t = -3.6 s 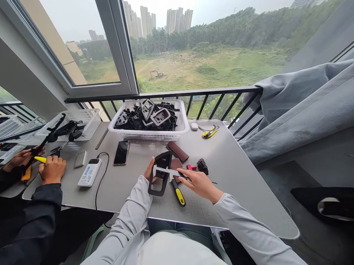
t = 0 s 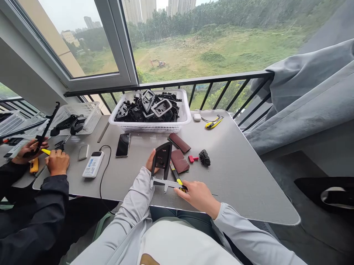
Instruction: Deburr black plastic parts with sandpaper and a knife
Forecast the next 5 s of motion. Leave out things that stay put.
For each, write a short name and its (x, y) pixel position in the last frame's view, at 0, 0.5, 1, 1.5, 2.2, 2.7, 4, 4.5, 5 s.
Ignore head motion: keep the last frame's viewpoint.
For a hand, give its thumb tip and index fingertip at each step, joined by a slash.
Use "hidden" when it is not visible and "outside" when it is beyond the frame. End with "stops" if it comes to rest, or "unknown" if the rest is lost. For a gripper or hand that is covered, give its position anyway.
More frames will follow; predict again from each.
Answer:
black caliper: (169, 184) (169, 184) (175, 172) (180, 160) (182, 158) (180, 158) (178, 166) (182, 162) (176, 161)
left hand: (154, 147)/(167, 150) (154, 147)/(167, 150) (154, 147)/(168, 152) (154, 147)/(167, 150) (155, 146)/(168, 150) (156, 146)/(170, 150) (141, 150)/(150, 145) (143, 149)/(150, 146) (155, 154)/(153, 149)
right hand: (175, 188)/(183, 191) (175, 188)/(182, 189) (181, 177)/(178, 169) (185, 167)/(182, 157) (184, 162)/(181, 155) (182, 163)/(180, 154) (182, 172)/(180, 164) (185, 169)/(185, 161) (174, 167)/(172, 159)

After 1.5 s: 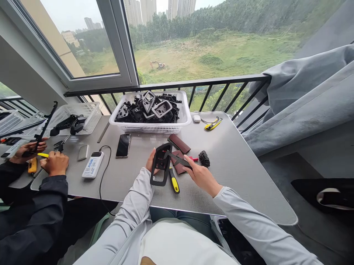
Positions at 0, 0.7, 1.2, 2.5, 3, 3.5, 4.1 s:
black plastic frame part: (161, 163) (161, 163) (161, 163) (157, 157) (158, 158) (164, 156) (165, 171)
left hand: (155, 147)/(167, 150) (155, 147)/(168, 151) (157, 147)/(170, 151) (142, 151)/(151, 146) (143, 150)/(150, 146) (156, 155)/(154, 149) (163, 159)/(171, 162)
right hand: (185, 168)/(182, 157) (184, 163)/(181, 156) (182, 163)/(180, 155) (182, 173)/(181, 164) (185, 169)/(185, 162) (175, 168)/(173, 160) (182, 166)/(178, 157)

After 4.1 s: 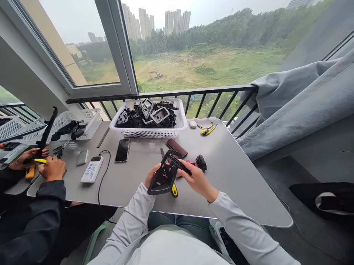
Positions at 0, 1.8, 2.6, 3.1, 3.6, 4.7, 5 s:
black plastic frame part: (164, 174) (153, 163) (153, 165) (151, 170) (158, 176) (157, 191) (155, 181)
black caliper: (180, 165) (178, 171) (198, 162) (211, 163) (214, 173) stops
left hand: (162, 163)/(169, 165) (144, 160)/(149, 155) (143, 159)/(153, 163) (142, 165)/(150, 168) (148, 169)/(157, 173) (158, 164)/(156, 164) (159, 159)/(156, 158)
right hand: (180, 169)/(176, 161) (179, 178)/(178, 168) (199, 170)/(198, 160) (210, 169)/(211, 161) (182, 183)/(181, 169) (166, 170)/(166, 165) (165, 170)/(164, 162)

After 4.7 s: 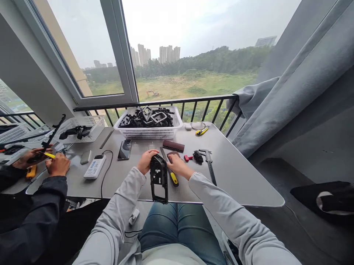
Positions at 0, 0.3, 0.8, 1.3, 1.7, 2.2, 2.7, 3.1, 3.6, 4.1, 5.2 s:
black plastic frame part: (159, 177) (157, 172) (155, 173) (154, 172) (154, 172) (152, 173) (152, 174) (152, 173) (152, 173) (152, 172) (151, 176)
metal file with yellow and black handle: (172, 173) (172, 173) (172, 171) (176, 173) (179, 176) (181, 180) (181, 180) (183, 182) (186, 181) (185, 178) (184, 176)
right hand: (167, 162)/(166, 159) (165, 163)/(164, 157) (168, 158)/(166, 157) (163, 157)/(164, 158) (163, 157)/(165, 163) (162, 159)/(165, 163) (163, 157)/(165, 159) (161, 161)/(164, 164) (161, 161)/(165, 164) (163, 157)/(166, 160) (164, 154)/(167, 158)

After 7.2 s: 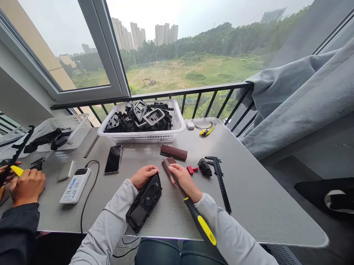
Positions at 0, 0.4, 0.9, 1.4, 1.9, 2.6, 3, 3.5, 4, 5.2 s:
black plastic frame part: (144, 202) (155, 194) (166, 182) (167, 175) (169, 174) (172, 175) (174, 167) (175, 174) (170, 176) (174, 156)
metal file with yellow and black handle: (187, 200) (189, 199) (185, 149) (202, 162) (207, 163) (210, 164) (207, 162) (208, 162) (212, 166) (195, 145)
left hand: (159, 170)/(158, 172) (157, 163)/(156, 162) (159, 143)/(157, 142) (160, 142)/(161, 146) (163, 143)/(162, 146) (166, 147)/(164, 146) (163, 140)/(156, 143) (165, 142)/(160, 146) (164, 142)/(162, 149) (158, 134)/(150, 139)
right hand: (168, 165)/(169, 168) (170, 162)/(169, 166) (171, 143)/(167, 143) (174, 152)/(168, 153) (175, 152)/(168, 151) (180, 150)/(172, 149) (182, 151)/(175, 149) (181, 155)/(173, 154) (180, 157)/(171, 155) (190, 143)/(183, 142)

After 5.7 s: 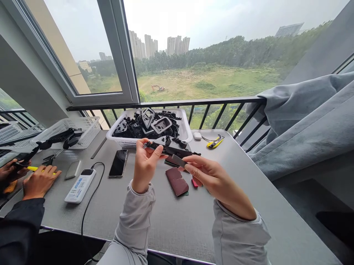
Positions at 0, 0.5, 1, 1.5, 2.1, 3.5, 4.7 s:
black plastic frame part: (173, 152) (172, 144) (176, 139) (177, 141) (178, 141) (189, 138) (193, 139)
left hand: (164, 144)/(150, 143) (163, 145)/(151, 140) (168, 150)/(159, 144) (168, 154)/(163, 147) (170, 152)/(162, 147) (170, 148)/(148, 131) (171, 146)/(174, 152)
right hand: (184, 165)/(179, 164) (181, 152)/(176, 151) (180, 159)/(178, 159) (180, 160)/(178, 161) (182, 159)/(179, 161) (190, 153)/(184, 149) (191, 155)/(192, 147)

